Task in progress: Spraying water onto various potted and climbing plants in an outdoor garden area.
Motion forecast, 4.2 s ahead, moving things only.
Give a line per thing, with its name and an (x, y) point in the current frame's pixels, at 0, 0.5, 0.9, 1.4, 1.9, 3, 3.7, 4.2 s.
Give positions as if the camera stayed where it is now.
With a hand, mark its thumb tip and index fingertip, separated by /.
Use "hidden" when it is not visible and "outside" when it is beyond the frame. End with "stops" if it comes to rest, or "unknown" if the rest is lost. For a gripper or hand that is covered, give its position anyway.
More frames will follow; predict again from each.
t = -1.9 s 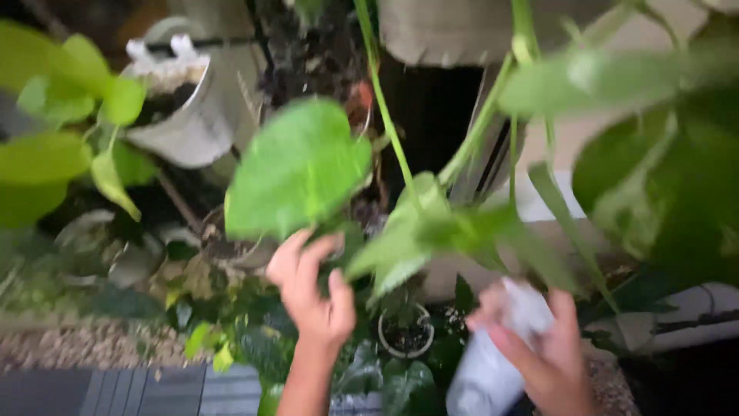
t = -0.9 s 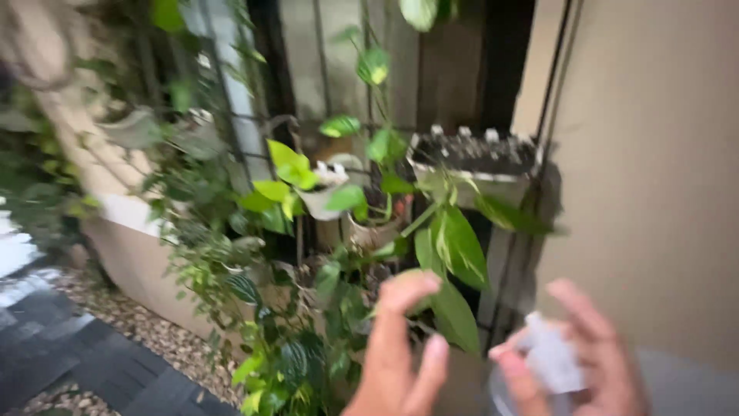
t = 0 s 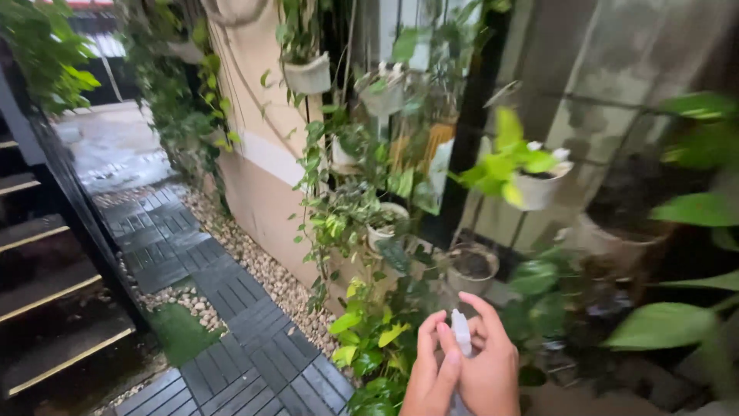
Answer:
clear spray bottle with purple label: (461, 364) (320, 319) (317, 287) (310, 248) (273, 218) (260, 220) (266, 214) (274, 219)
left hand: (453, 352)/(443, 316) (337, 297)/(337, 280) (326, 258)/(323, 246) (320, 220)/(311, 201) (288, 212)/(282, 185) (278, 215)/(283, 191) (273, 187)/(294, 197) (256, 230)/(278, 223)
right hand: (442, 332)/(466, 295) (340, 267)/(354, 246) (338, 279)/(332, 274) (330, 253)/(324, 252) (332, 219)/(330, 222) (301, 231)/(302, 232) (267, 206)/(287, 207) (280, 208)/(287, 212)

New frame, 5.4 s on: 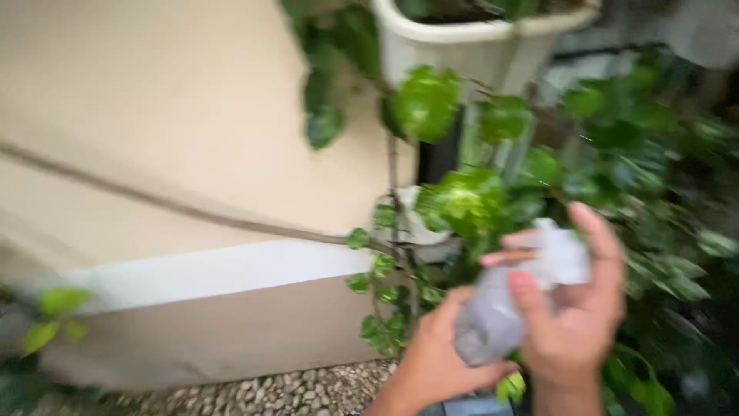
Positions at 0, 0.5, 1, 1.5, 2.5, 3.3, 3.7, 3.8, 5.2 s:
clear spray bottle with purple label: (508, 303) (358, 347) outside outside outside outside outside outside outside
left hand: (510, 368)/(479, 292) (389, 400)/(352, 360) outside outside outside outside outside outside outside
right hand: (505, 277)/(571, 211) (341, 319)/(329, 289) (40, 409)/(37, 391) outside outside outside outside outside outside

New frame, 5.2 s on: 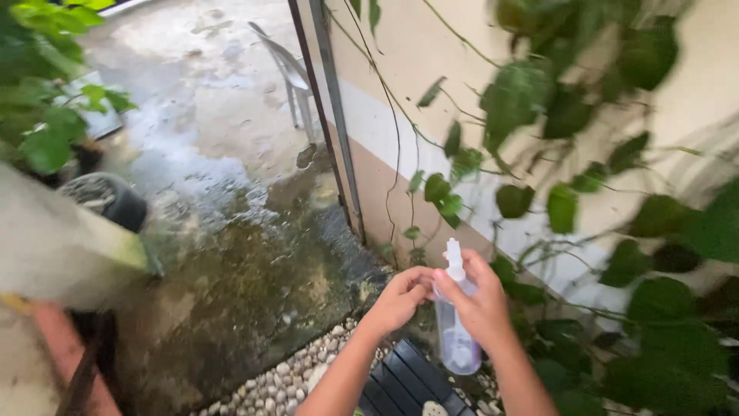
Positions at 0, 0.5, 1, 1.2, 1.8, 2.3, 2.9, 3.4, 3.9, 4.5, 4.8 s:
clear spray bottle with purple label: (457, 317) (410, 267) (408, 156) (412, 95) outside outside outside hidden hidden hidden hidden
left hand: (428, 287)/(440, 277) (389, 230)/(416, 212) (381, 150)/(482, 76) (370, 79)/outside outside outside unknown
right hand: (441, 273)/(448, 268) (445, 231)/(460, 232) (452, 105)/(494, 97) (475, 11)/(520, 8) outside outside unknown

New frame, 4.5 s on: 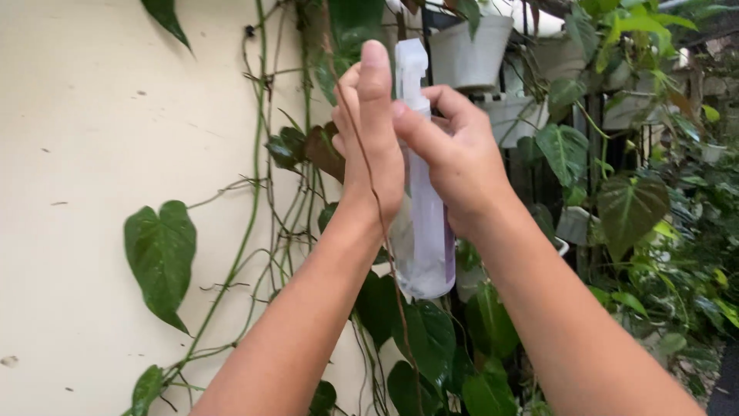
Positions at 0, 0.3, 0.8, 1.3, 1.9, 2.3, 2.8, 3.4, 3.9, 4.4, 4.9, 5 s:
clear spray bottle with purple label: (421, 191) (497, 126) (542, 46) (609, 53) (648, 47) (624, 55) (589, 83) (624, 134) (727, 115) (711, 92) outside (738, 63)
left hand: (371, 63)/(379, 64) (312, 43)/(330, 43) outside (660, 112)/(574, 53) (687, 118)/(595, 56) (685, 124)/(580, 75) (631, 129)/(562, 98) (666, 191)/(587, 141) outside/(669, 119) outside/(665, 96) outside/(707, 73) outside/(697, 62)
right hand: (396, 112)/(395, 96) (513, 17)/(492, 50) outside outside outside outside outside (638, 20)/outside outside (717, 22)/outside outside outside

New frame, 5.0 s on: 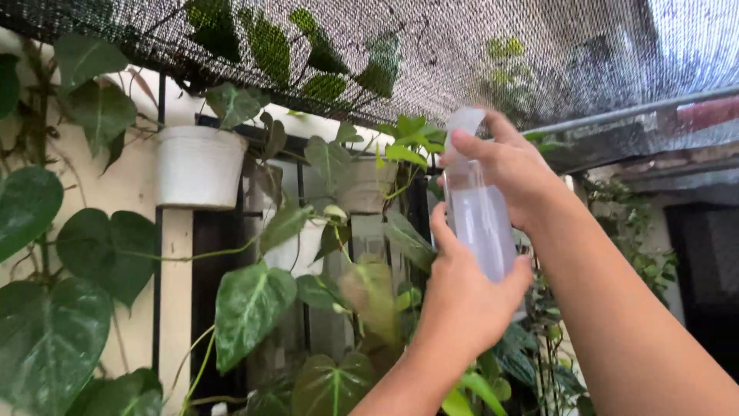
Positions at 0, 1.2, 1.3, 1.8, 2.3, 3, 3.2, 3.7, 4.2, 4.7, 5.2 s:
clear spray bottle with purple label: (477, 214) (483, 196) (481, 198) (475, 175) (485, 221) (544, 241) (546, 245) (526, 230) (567, 309) (584, 379) outside
left hand: (525, 263)/(442, 208) (518, 238)/(457, 197) (517, 240)/(456, 197) (515, 220)/(447, 173) (522, 258)/(455, 211) (582, 278)/(507, 236) (585, 282)/(510, 241) (558, 256)/(497, 229) (599, 344)/(523, 309) (617, 384)/(554, 375) outside
right hand: (457, 134)/(472, 108) (472, 134)/(470, 117) (473, 140)/(484, 119) (468, 115)/(477, 94) (478, 159)/(472, 153) (522, 182)/(525, 164) (522, 189)/(519, 174) (509, 185)/(506, 168) (557, 274)/(541, 239) (570, 366)/(546, 324) outside

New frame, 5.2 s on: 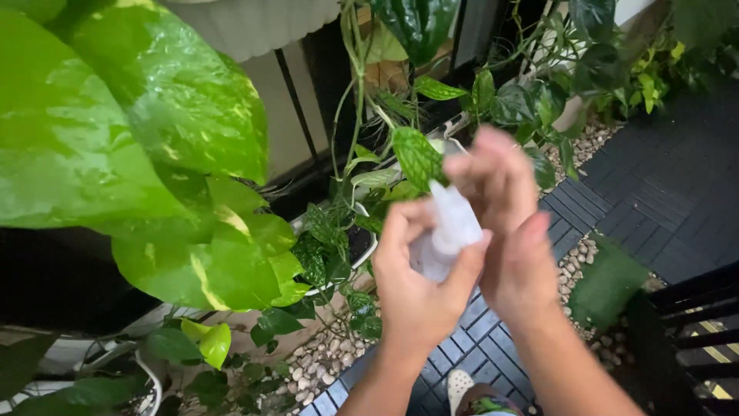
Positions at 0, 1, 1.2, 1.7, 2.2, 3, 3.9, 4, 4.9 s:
clear spray bottle with purple label: (443, 240) (439, 302) (446, 302) (451, 299) (448, 301) (489, 301) (624, 141) (623, 123) outside
left hand: (490, 244)/(449, 210) (436, 273)/(391, 262) (443, 269)/(362, 262) (451, 269)/(360, 258) (440, 271)/(377, 247) (499, 266)/(485, 249) (628, 109)/(615, 105) (631, 97)/(618, 94) outside
right hand: (544, 218)/(474, 136) (448, 344)/(434, 304) (451, 346)/(438, 306) (458, 348)/(441, 300) (454, 348)/(442, 301) (470, 331)/(473, 301) (617, 169)/(600, 148) (631, 126)/(616, 121) outside

